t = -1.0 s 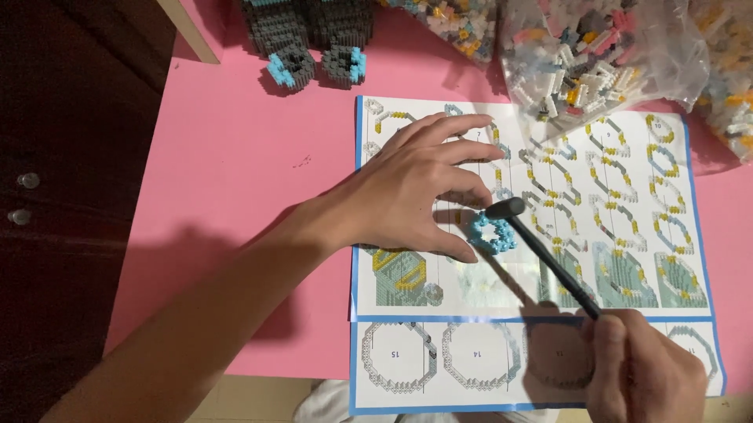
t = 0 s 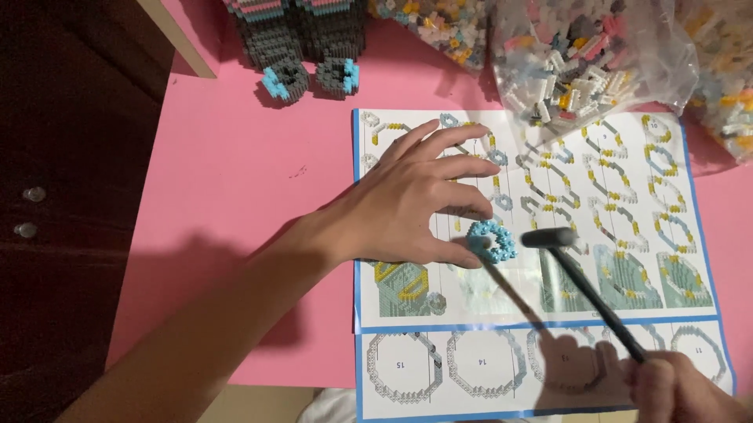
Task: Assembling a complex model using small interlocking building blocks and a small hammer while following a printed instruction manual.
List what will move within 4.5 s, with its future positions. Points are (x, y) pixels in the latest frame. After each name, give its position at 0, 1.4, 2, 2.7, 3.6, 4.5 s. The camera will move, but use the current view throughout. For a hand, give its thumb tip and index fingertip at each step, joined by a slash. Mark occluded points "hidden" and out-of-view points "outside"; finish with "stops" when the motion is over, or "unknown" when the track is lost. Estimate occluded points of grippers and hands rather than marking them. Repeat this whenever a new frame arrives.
small black hammer: (594, 296) (681, 238) (680, 228) stops
light blue block ring: (491, 242) (501, 222) (459, 122) (477, 168) (489, 155) (565, 114)
dark gray block piece with blue tip: (337, 76) (337, 76) (337, 76) (337, 76) (337, 76) (402, 301)
left hand: (475, 264)/(484, 225) (494, 238)/(510, 210) (462, 133)/(449, 124) (479, 158)/(482, 184) (371, 97)/(312, 44) (428, 325)/(384, 271)
right hand: (640, 354)/(620, 391) (730, 284)/(722, 292) (468, 199)/(502, 127) (475, 198)/(494, 147) (489, 183)/(504, 134) (553, 133)/(590, 89)

